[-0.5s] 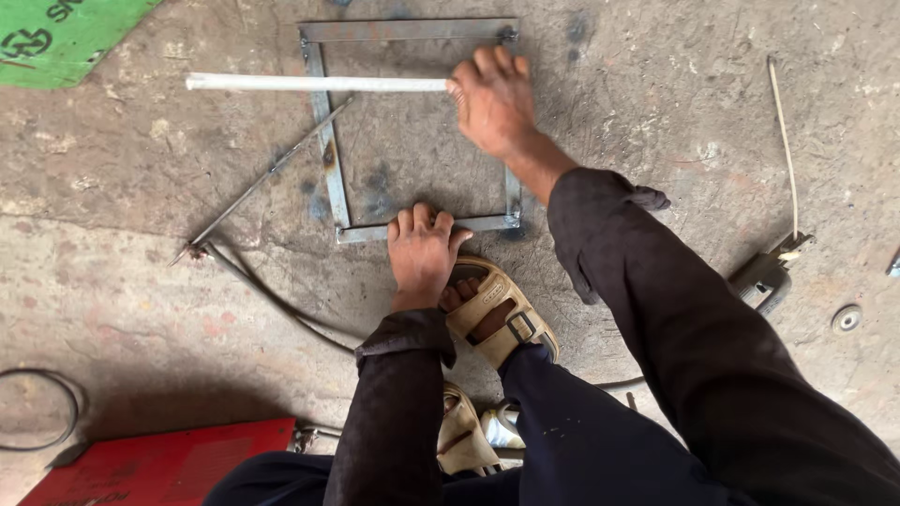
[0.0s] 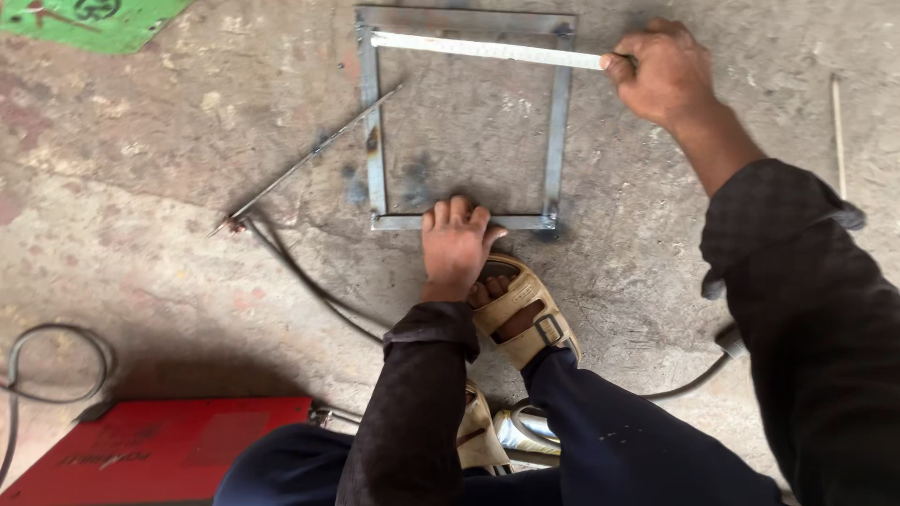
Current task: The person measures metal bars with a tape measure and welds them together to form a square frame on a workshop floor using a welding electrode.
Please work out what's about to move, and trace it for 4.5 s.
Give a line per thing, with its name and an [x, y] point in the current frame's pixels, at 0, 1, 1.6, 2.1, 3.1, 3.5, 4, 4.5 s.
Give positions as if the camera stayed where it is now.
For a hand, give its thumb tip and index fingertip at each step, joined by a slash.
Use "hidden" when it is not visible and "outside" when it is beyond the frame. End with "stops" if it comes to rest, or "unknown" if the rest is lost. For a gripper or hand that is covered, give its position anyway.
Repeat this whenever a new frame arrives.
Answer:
blue tape measure with white blade: [570, 59] [596, 46] [590, 23] [503, 63] [551, 64] [580, 57] [582, 50] [607, 65]
right hand: [605, 58]/[616, 57] [602, 54]/[621, 51] [585, 45]/[595, 52] [500, 73]/[510, 73] [589, 66]/[607, 58] [601, 55]/[619, 56] [595, 53]/[617, 54] [604, 91]/[620, 89]

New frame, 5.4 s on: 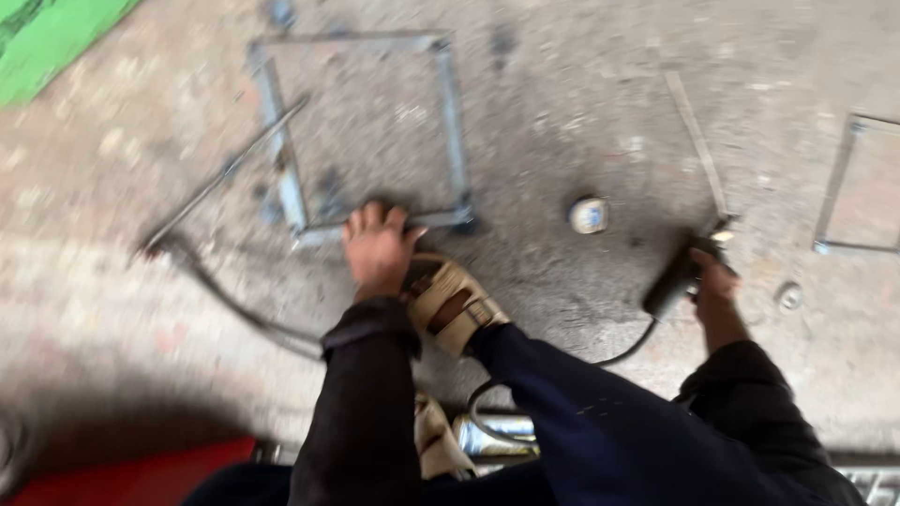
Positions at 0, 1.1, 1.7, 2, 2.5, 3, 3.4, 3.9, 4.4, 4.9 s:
blue tape measure with white blade: [588, 215] [588, 215] [588, 215] [588, 215] [588, 215] [588, 215] [588, 215] [588, 215] [614, 255] [673, 331]
black welding electrode holder with rod: [685, 270] [628, 211] [618, 208] [620, 216] [624, 221] [621, 224] [708, 207] [696, 243] [721, 284] [721, 284]
left hand: [423, 232]/[402, 216] [420, 224]/[397, 213] [417, 219]/[396, 210] [419, 221]/[395, 214] [420, 221]/[397, 210] [420, 224]/[399, 217] [418, 223]/[398, 214] [405, 225]/[382, 203] [421, 256]/[399, 236] [481, 290]/[461, 274]
right hand: [693, 250]/[699, 256] [580, 242]/[656, 181] [570, 239]/[636, 177] [573, 245]/[639, 181] [575, 245]/[644, 179] [574, 244]/[640, 180] [725, 169]/[723, 170] [686, 198]/[705, 192] [589, 206]/[589, 190] [655, 245]/[634, 214]

